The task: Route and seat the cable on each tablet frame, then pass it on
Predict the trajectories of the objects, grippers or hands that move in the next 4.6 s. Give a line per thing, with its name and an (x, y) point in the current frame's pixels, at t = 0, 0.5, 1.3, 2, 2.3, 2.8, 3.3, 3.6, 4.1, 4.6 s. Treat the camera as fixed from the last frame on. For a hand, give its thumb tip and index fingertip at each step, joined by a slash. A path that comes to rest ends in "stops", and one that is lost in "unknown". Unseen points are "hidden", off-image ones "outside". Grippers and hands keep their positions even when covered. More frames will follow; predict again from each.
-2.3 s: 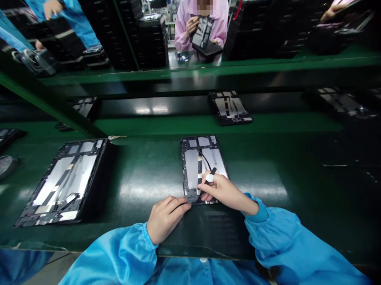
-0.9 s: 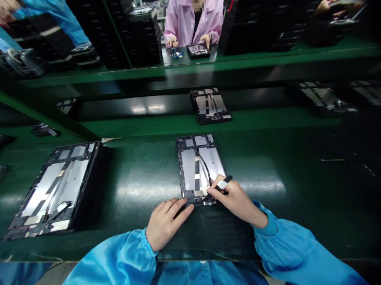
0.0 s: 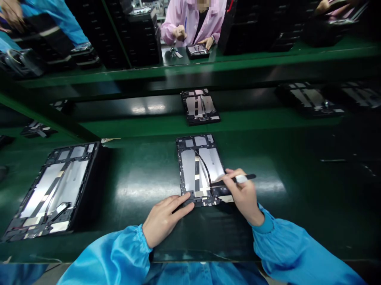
black tweezers with white pad: (234, 180) (203, 146) (230, 144) (244, 200) (208, 200) (206, 198) (203, 201) (203, 202) (232, 211) (224, 212)
open tablet frame: (201, 169) (153, 131) (122, 104) stops
open tablet frame: (200, 106) (200, 106) (197, 132) (204, 172) (206, 171) (204, 168) stops
left hand: (182, 210)/(195, 204) (166, 160)/(168, 151) (176, 149)/(174, 139) (190, 203)/(190, 196) (190, 202)/(192, 204) (190, 203)/(191, 204) (189, 207)/(190, 207) (182, 212)/(191, 206) stops
right hand: (222, 175)/(225, 181) (193, 142)/(187, 140) (219, 141)/(222, 136) (228, 202)/(224, 190) (201, 201)/(192, 199) (197, 201)/(192, 197) (204, 205)/(188, 197) (204, 204)/(188, 197) (212, 205)/(200, 194) (212, 208)/(206, 208)

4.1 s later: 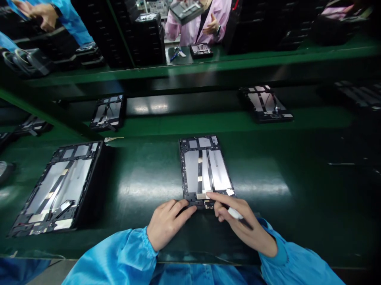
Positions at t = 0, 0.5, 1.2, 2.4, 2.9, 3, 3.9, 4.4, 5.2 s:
black tweezers with white pad: (235, 214) (227, 215) (222, 219) (228, 218) (208, 185) (208, 185) (207, 185) (219, 186) (223, 190)
left hand: (185, 212)/(194, 206) (185, 213)/(195, 206) (183, 212)/(192, 207) (204, 247)/(209, 237) (187, 215)/(191, 210) (187, 214)/(190, 209) (186, 213)/(190, 209) (182, 215)/(193, 208) (183, 212)/(193, 207)
right hand: (215, 207)/(202, 196) (214, 210)/(208, 210) (209, 217)/(203, 216) (216, 216)/(220, 224) (197, 189)/(202, 192) (196, 190)/(202, 192) (195, 190)/(200, 193) (206, 187)/(210, 193) (211, 191)/(215, 196)

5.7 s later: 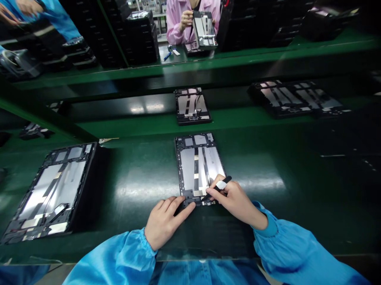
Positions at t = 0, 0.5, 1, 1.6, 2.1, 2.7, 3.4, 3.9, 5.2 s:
black tweezers with white pad: (218, 188) (232, 175) (196, 139) (199, 121) (242, 192) (205, 197) (200, 199) (207, 200) (214, 208)
open tablet frame: (199, 167) (194, 168) (137, 132) (62, 113) stops
open tablet frame: (192, 105) (192, 105) (192, 105) (176, 106) (202, 170) (202, 168) (201, 166) stops
left hand: (179, 210)/(193, 203) (184, 212)/(191, 204) (148, 158)/(149, 149) (160, 129)/(159, 117) (181, 204)/(181, 182) (189, 198)/(191, 198) (178, 208)/(187, 199) (180, 207)/(190, 198) (179, 207)/(187, 201)
right hand: (207, 188)/(211, 194) (224, 174)/(227, 179) (190, 133)/(185, 130) (194, 121)/(196, 115) (228, 199)/(228, 183) (196, 196)/(189, 193) (203, 199)/(185, 191) (199, 198)/(191, 190) (202, 206)/(198, 205)

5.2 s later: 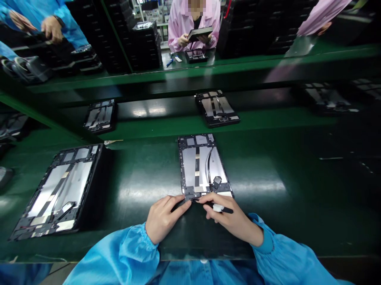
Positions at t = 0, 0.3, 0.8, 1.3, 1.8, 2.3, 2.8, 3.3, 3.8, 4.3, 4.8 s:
black tweezers with white pad: (216, 207) (226, 209) (227, 205) (206, 178) (206, 179) (206, 179) (216, 182) (216, 182) (225, 180) (259, 172) (238, 167)
open tablet frame: (202, 166) (203, 167) (203, 167) (200, 166) (201, 166) (201, 166) (200, 166) (200, 166) (201, 167) (216, 141) (186, 108)
open tablet frame: (217, 108) (217, 108) (217, 108) (217, 108) (217, 108) (217, 108) (217, 108) (217, 108) (217, 108) (217, 108) (167, 106)
left hand: (181, 207)/(189, 201) (196, 233)/(207, 230) (199, 235)/(210, 232) (184, 206)/(188, 202) (184, 207)/(188, 202) (181, 208)/(191, 202) (181, 206)/(191, 201) (181, 206)/(193, 199) (185, 205)/(196, 198) (209, 161)/(213, 155) (158, 107)/(153, 106)
right hand: (204, 206)/(200, 205) (214, 212)/(216, 216) (214, 206)/(216, 214) (193, 184)/(200, 186) (194, 184)/(199, 187) (194, 184)/(199, 187) (205, 184)/(208, 190) (206, 184)/(209, 190) (214, 177)/(217, 184) (249, 167)/(238, 165) (231, 162)/(221, 160)

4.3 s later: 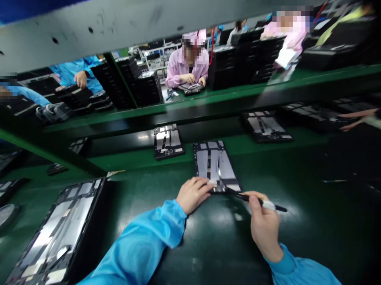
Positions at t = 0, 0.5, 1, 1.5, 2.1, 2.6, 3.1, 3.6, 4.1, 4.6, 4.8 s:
black tweezers with white pad: (260, 203) (236, 198) (237, 201) (240, 226) (215, 234) (210, 232) (208, 237) (208, 237) (227, 248) (233, 241) (224, 248)
open tablet frame: (215, 166) (184, 135) stops
open tablet frame: (168, 140) (167, 138) (164, 176) (202, 211) (199, 204) (199, 202) (200, 200) stops
left hand: (208, 191)/(211, 184) (158, 139)/(154, 138) (147, 173)/(145, 172) (181, 241)/(181, 215) (195, 237)/(196, 235) (195, 241)/(198, 238) (190, 245)/(195, 239) (185, 248)/(196, 239) (186, 247)/(196, 237) (185, 247)/(195, 238) (184, 247)/(195, 240)
right hand: (248, 197)/(238, 195) (227, 193)/(218, 190) (230, 193)/(221, 184) (230, 243)/(227, 203) (206, 233)/(197, 226) (202, 233)/(194, 227) (208, 235)/(191, 229) (206, 233)/(192, 225) (211, 244)/(206, 239) (218, 236)/(215, 237) (211, 246)/(205, 243)

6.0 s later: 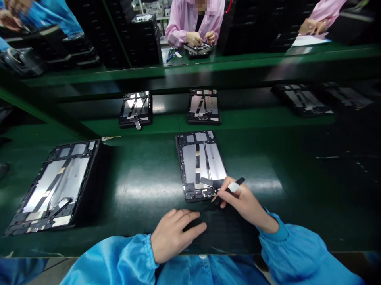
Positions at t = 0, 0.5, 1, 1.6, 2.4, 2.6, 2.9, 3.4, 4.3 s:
black tweezers with white pad: (230, 189) (202, 174) (201, 174) (204, 173) (219, 179) (219, 179) (219, 179) (245, 173) (231, 159)
open tablet frame: (201, 165) (199, 162) (198, 163) (198, 162) (201, 162) (202, 162) (202, 160) (209, 150) (201, 99)
open tablet frame: (204, 105) (204, 105) (204, 105) (204, 105) (204, 105) (204, 105) (204, 105) (204, 105) (157, 109)
left hand: (194, 227)/(204, 222) (184, 203)/(189, 199) (185, 203)/(189, 199) (182, 204)/(192, 198) (182, 200)/(195, 196) (181, 201)/(194, 195) (185, 201)/(199, 194) (205, 183)/(206, 171) (140, 107)/(138, 109)
right hand: (212, 190)/(218, 195) (190, 182)/(196, 183) (191, 181)/(195, 182) (194, 178)/(199, 180) (207, 181)/(211, 184) (207, 181)/(211, 184) (207, 180)/(213, 185) (235, 167)/(233, 172) (223, 155)/(215, 152)

